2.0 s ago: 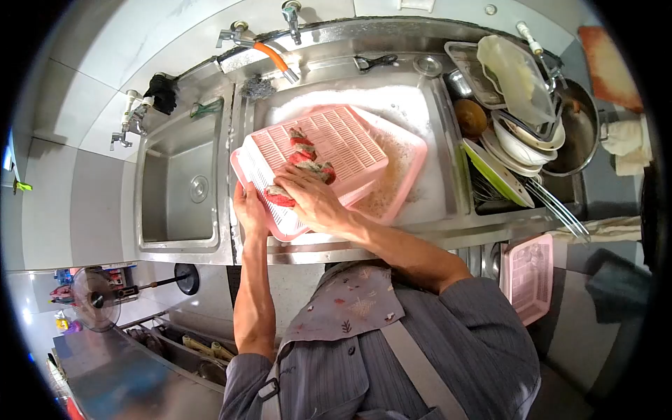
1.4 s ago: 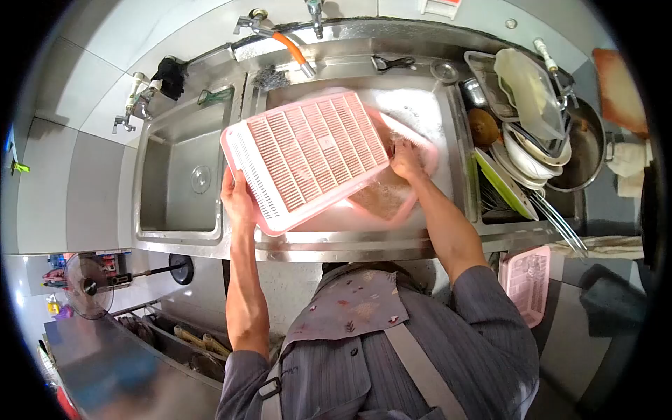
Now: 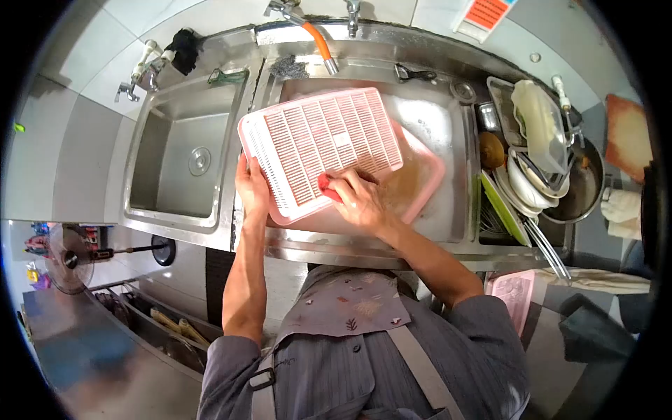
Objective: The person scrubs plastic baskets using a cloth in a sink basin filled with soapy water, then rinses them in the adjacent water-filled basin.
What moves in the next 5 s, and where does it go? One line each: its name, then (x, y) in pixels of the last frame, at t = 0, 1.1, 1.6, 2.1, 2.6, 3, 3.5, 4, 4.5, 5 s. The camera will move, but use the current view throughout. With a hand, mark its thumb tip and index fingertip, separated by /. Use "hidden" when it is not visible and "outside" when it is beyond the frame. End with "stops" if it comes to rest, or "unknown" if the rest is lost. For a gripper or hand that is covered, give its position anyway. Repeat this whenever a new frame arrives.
pink slotted plastic basket: (320, 149) (324, 149) (322, 152) (316, 149) (306, 150) (331, 148) (319, 145) (326, 137) (338, 150) (327, 144)
red and grey cloth: (334, 185) (329, 193) (346, 157) (400, 156) (401, 169) (322, 126) (391, 150) (405, 132) (390, 105) (390, 190)
left hand: (252, 157)/(255, 152) (258, 158)/(258, 152) (257, 159)/(258, 156) (248, 160)/(250, 154) (237, 161)/(238, 154) (265, 156)/(266, 150) (252, 157)/(249, 147) (258, 157)/(262, 160) (271, 161)/(271, 175) (254, 148)/(262, 155)
right hand: (328, 194)/(331, 183) (305, 200)/(308, 194) (336, 163)/(339, 160) (406, 149)/(407, 141) (397, 154)/(398, 149) (298, 140)/(295, 121) (406, 136)/(406, 126) (414, 114)/(409, 108) (398, 99)/(394, 105) (386, 172)/(385, 167)

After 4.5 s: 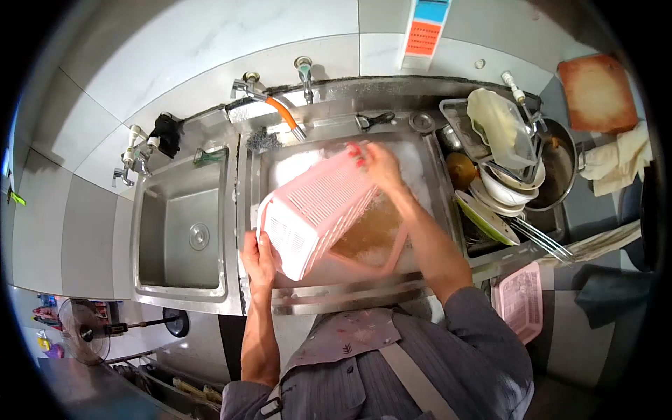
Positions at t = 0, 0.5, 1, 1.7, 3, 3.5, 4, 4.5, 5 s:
pink slotted plastic basket: (318, 212) (310, 205) (326, 195) (297, 191) (277, 198) (288, 191) (225, 212) (184, 237) (184, 237)
pink slotted plastic basket: (370, 228) (370, 228) (370, 228) (370, 228) (370, 228) (370, 228) (370, 228) (370, 228) (348, 214)
red and grey cloth: (359, 154) (377, 232) (302, 164) (367, 210) hidden (385, 216) (385, 216) (385, 216) (397, 211)
left hand: (263, 233)/(266, 244) (246, 223)/(255, 228) (268, 205)/(279, 204) (224, 203)/(238, 199) (238, 229)/(251, 220) (209, 231)/(218, 218) (162, 245)/(165, 234) (163, 252)/(162, 245) (280, 235)/(277, 221)
right hand: (362, 152)/(360, 158) (368, 217)/(367, 212) (291, 182)/(287, 177) (358, 243)/(351, 237) (387, 213)/(391, 180) (380, 191)/(375, 167) (238, 173)/(248, 168) (244, 214)/(250, 200) (369, 237)/(371, 221)

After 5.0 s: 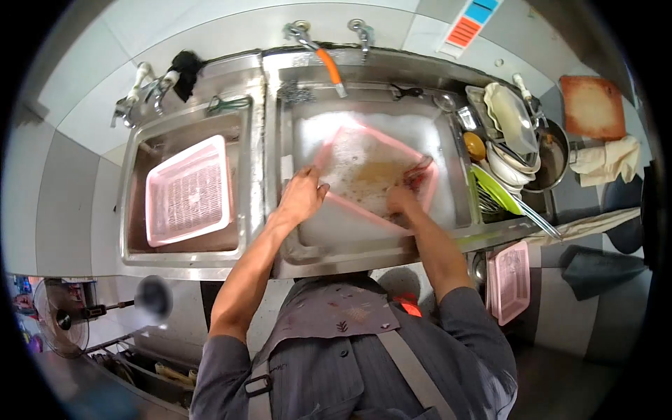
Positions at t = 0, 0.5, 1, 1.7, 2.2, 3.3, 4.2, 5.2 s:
pink slotted plastic basket: (373, 176) (368, 183) (373, 187) (374, 190) (372, 186) (370, 179) (362, 178) (356, 176)
red and grey cloth: (416, 178) (390, 187) (363, 196) (384, 146) (381, 141) (353, 213) (355, 170) (359, 202)
left hand: (322, 187)/(318, 172) (317, 182)/(314, 184) (338, 199)/(328, 193) (334, 188)/(327, 189) (330, 173)/(325, 186) (324, 171)/(324, 173) (327, 170)/(327, 169) (319, 174)/(318, 172)
right hand: (390, 201)/(390, 186) (372, 185)/(374, 182) (354, 192)/(348, 186) (395, 146)/(396, 134) (368, 138)/(371, 129) (357, 215)/(354, 214) (336, 177)/(340, 161) (341, 202)/(339, 195)

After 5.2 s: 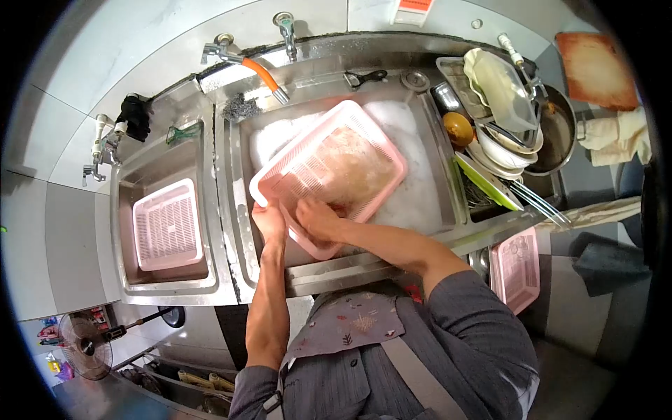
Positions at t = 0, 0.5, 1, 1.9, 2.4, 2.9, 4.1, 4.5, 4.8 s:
red and grey cloth: (328, 210) (342, 151) (303, 205) (302, 199) (381, 169) (311, 212) (381, 180) (378, 175) (368, 178)
left hand: (273, 193)/(274, 190) (275, 196)/(273, 190) (273, 188)/(276, 187) (273, 193)/(272, 189) (272, 193)/(271, 190) (282, 190)/(282, 184) (278, 183)/(260, 180) (267, 170)/(250, 169) (259, 142)/(246, 135)
right hand: (307, 214)/(306, 206) (348, 149)/(349, 137) (296, 222)/(286, 206) (305, 225)/(301, 209) (374, 176)/(372, 175) (305, 209)/(303, 203) (402, 166)/(400, 160) (393, 166)/(398, 161) (390, 168)/(392, 160)

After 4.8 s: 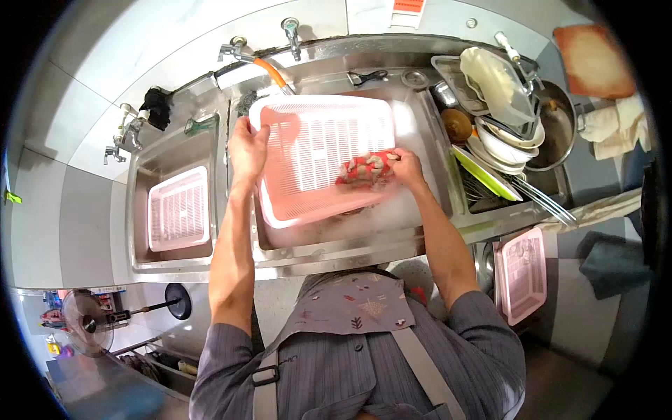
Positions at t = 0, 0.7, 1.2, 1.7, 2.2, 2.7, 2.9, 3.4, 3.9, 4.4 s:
pink slotted plastic basket: (323, 157) (315, 143) (316, 148) (314, 149) (315, 147) (313, 148) (314, 147) (307, 139) (320, 173) (302, 177)
red and grey cloth: (369, 170) (378, 151) (347, 185) (340, 137) (287, 197) (331, 162) (311, 188) (382, 168) (403, 146) (362, 143)
left hand: (264, 128)/(254, 122) (252, 143)/(241, 155) (263, 153)/(256, 163) (268, 157)/(265, 163) (264, 163)/(262, 164) (266, 160)/(265, 159) (261, 154)/(260, 154) (244, 148)/(243, 148) (257, 200)/(256, 191) (236, 204)/(237, 197)
right hand: (390, 160)/(392, 154) (395, 142)/(396, 135) (357, 182)/(355, 181) (344, 151)/(340, 133) (287, 198)/(284, 186) (331, 167)/(328, 158) (299, 197)/(298, 187) (389, 167)/(383, 165) (403, 140)/(405, 137) (361, 147)/(364, 149)

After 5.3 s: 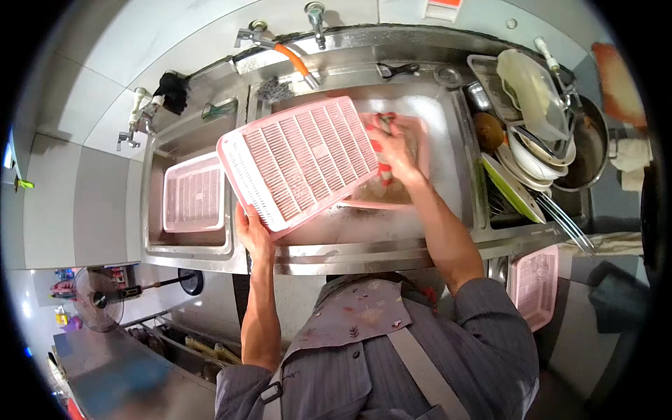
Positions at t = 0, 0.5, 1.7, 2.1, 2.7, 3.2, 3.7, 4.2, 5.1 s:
pink slotted plastic basket: (300, 163) (321, 157) (331, 157) (322, 167) (312, 174) (320, 147) (330, 136) (312, 155) (310, 139)
red and grey cloth: (383, 142) (354, 151) (259, 129) (374, 130) (360, 133) (340, 139) (340, 171) (401, 145) hidden
left hand: (250, 205)/(248, 195) (268, 195)/(270, 188) (273, 186)/(271, 180) (261, 188)/(263, 182) (247, 199)/(250, 198) (264, 163)/(274, 159) (255, 148)/(272, 137) (233, 187)/(248, 177) (228, 187)/(237, 178)
right hand: (371, 127)/(371, 119) (355, 154)/(361, 147) (267, 141)/(266, 130) (357, 105)/(360, 105) (380, 137)/(371, 142) (296, 128)/(298, 115) (317, 201)/(318, 193) (401, 143)/(395, 141) (398, 133)/(386, 129)

